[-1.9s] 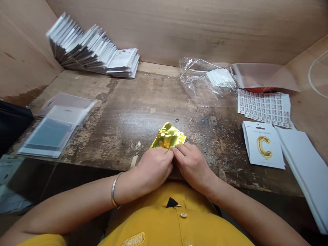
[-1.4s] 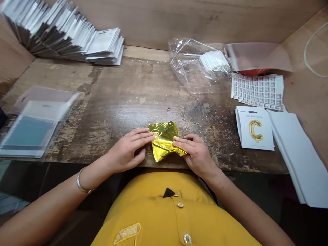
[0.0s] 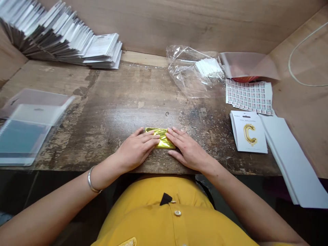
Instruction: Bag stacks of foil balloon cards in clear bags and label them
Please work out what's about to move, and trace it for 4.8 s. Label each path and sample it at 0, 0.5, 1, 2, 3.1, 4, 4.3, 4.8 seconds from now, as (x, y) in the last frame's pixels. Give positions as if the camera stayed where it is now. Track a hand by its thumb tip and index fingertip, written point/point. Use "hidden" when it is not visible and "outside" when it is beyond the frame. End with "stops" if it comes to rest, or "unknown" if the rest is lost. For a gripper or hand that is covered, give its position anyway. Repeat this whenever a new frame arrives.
gold foil balloon: (161, 138) (164, 140) (291, 144) (157, 134) hidden hidden hidden hidden
white balloon card with gold C: (250, 132) (250, 132) (252, 134) (149, 130) (165, 135) (142, 130) (159, 122) (156, 128)
small clear bag: (26, 132) (26, 132) (26, 132) (26, 132) (26, 132) (26, 132) (26, 132) (43, 125)
left hand: (153, 147)/(160, 143) (153, 141)/(161, 139) (236, 137)/(257, 125) (131, 119)/(134, 126) (156, 132)/(155, 128) (141, 136)/(140, 130) (60, 112)/(64, 106) (39, 105)/(41, 108)
right hand: (170, 150)/(163, 137) (181, 145)/(171, 145) (293, 151)/(281, 148) (163, 134)/(164, 137) (180, 139)/(185, 120) (155, 132)/(150, 131) (163, 125)/(162, 126) (160, 128)/(159, 130)

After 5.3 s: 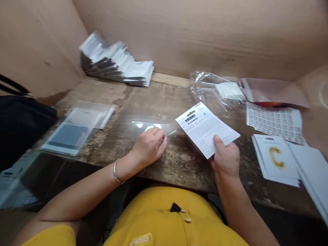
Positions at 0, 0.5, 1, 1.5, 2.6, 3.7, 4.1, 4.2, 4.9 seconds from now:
white balloon card with gold C: (207, 129) (213, 144) (208, 141) (208, 143) (209, 145) (190, 155) (189, 154) (190, 154) (190, 143)
small clear bag: (151, 133) (163, 138) (162, 138) (162, 138) (162, 139) (161, 139) (158, 141) (158, 142) (172, 123)
left hand: (165, 138)/(162, 141) (174, 147)/(175, 134) (174, 147)/(175, 134) (174, 147)/(174, 133) (172, 143)/(175, 135) (171, 152)/(177, 137) (169, 151)/(174, 136) (169, 152)/(174, 136) (168, 133)/(169, 130)
right hand: (214, 136)/(212, 134) (223, 149)/(219, 148) (219, 146)/(218, 149) (218, 147)/(216, 147) (219, 149)/(218, 150) (201, 157)/(197, 158) (200, 156)/(197, 157) (200, 155)/(197, 156) (205, 149)/(195, 145)

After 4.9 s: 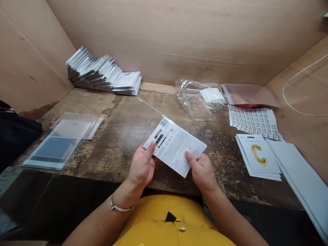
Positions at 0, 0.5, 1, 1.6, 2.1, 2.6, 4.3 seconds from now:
white balloon card with gold C: (175, 146) (170, 146) (164, 144) (174, 142) (175, 147) (173, 144) (174, 140)
small clear bag: (156, 128) (166, 141) (164, 144) (174, 142) (175, 147) (173, 144) (174, 140)
left hand: (151, 138)/(154, 135) (163, 140)/(159, 136) (163, 146)/(161, 141) (178, 167)/(175, 159) (180, 167)/(178, 161) (178, 162)/(175, 157) (178, 156)/(179, 143)
right hand: (188, 150)/(181, 148) (182, 160)/(183, 164) (183, 159)/(184, 162) (185, 158)/(187, 147) (179, 167)/(175, 166) (182, 156)/(182, 152) (206, 102)/(208, 100)

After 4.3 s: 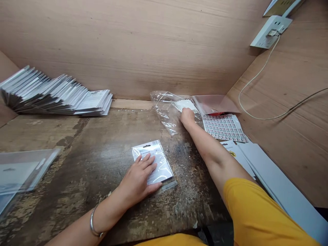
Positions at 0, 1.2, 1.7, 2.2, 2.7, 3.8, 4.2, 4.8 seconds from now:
white balloon card with gold C: (153, 163) (150, 160) (148, 158) (152, 167) (151, 168) (155, 173) stops
small clear bag: (153, 163) (150, 162) (148, 160) (152, 169) (152, 169) (155, 174) stops
left hand: (158, 182)/(158, 165) (157, 178)/(157, 155) (156, 177)/(158, 160) (133, 207)/(145, 196) (135, 206)/(146, 196) (142, 205)/(145, 206) (155, 205)/(156, 197) (156, 200)/(155, 200)
right hand: (181, 114)/(183, 112) (172, 172)/(175, 177) (170, 166)/(169, 165) (162, 194)/(158, 193) (151, 211)/(144, 214) (217, 227)/(221, 234) outside outside

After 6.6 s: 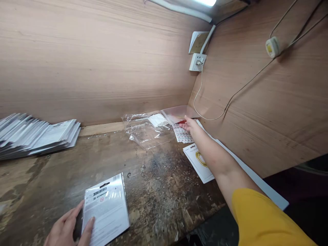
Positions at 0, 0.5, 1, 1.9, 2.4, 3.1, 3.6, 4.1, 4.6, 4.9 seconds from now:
stack of large clear bags: (179, 113) (178, 115) (188, 118) (182, 198) (182, 188) stops
roll of yellow labels: hidden hidden hidden (184, 116) (181, 115) (129, 166) (103, 157) (115, 151) (118, 147) (110, 150)
right hand: (184, 114)/(183, 117) (187, 108)/(186, 110) (201, 114)/(201, 115) (199, 129)/(198, 132) (179, 115)/(180, 113) (135, 156)/(132, 155) (111, 159)/(107, 160) (120, 156)/(123, 158) (129, 159)/(128, 156) (97, 146)/(94, 146)

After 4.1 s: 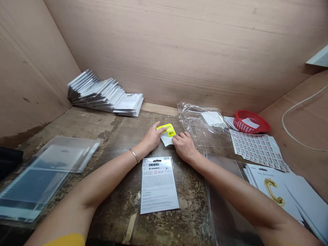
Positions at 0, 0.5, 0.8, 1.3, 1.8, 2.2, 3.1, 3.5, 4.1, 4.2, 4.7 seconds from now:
white balloon card with gold C: (158, 184) (158, 184) (158, 184) (158, 184) (158, 184) (158, 184) (158, 184) (169, 195) (175, 179) (174, 180) (153, 166)
small clear bag: (158, 184) (158, 184) (158, 184) (158, 184) (158, 184) (158, 184) (158, 184) (169, 195) hidden hidden hidden
bunch of bagged balloon cards: (129, 103) (129, 103) (131, 102) (132, 104) (132, 102) (131, 96) (139, 96) (164, 179) (175, 174) (174, 176) (153, 164)
left hand: (160, 134)/(166, 128) (144, 118)/(150, 111) (130, 109)/(131, 103) (132, 119)/(133, 105) (129, 111)/(132, 101) (123, 103)/(126, 97) (135, 109)/(139, 97) (145, 177)/(140, 161) (167, 188)/(163, 179) (167, 184)/(163, 176) (158, 175)/(156, 166)
right hand: (173, 140)/(173, 143) (181, 148)/(180, 144) (165, 125)/(160, 124) (139, 111)/(134, 108) (135, 103)/(134, 101) (136, 105)/(135, 101) (139, 91)/(137, 93) (174, 176)/(171, 172) (172, 188)/(169, 177) (170, 186)/(165, 183) (156, 191)/(158, 170)

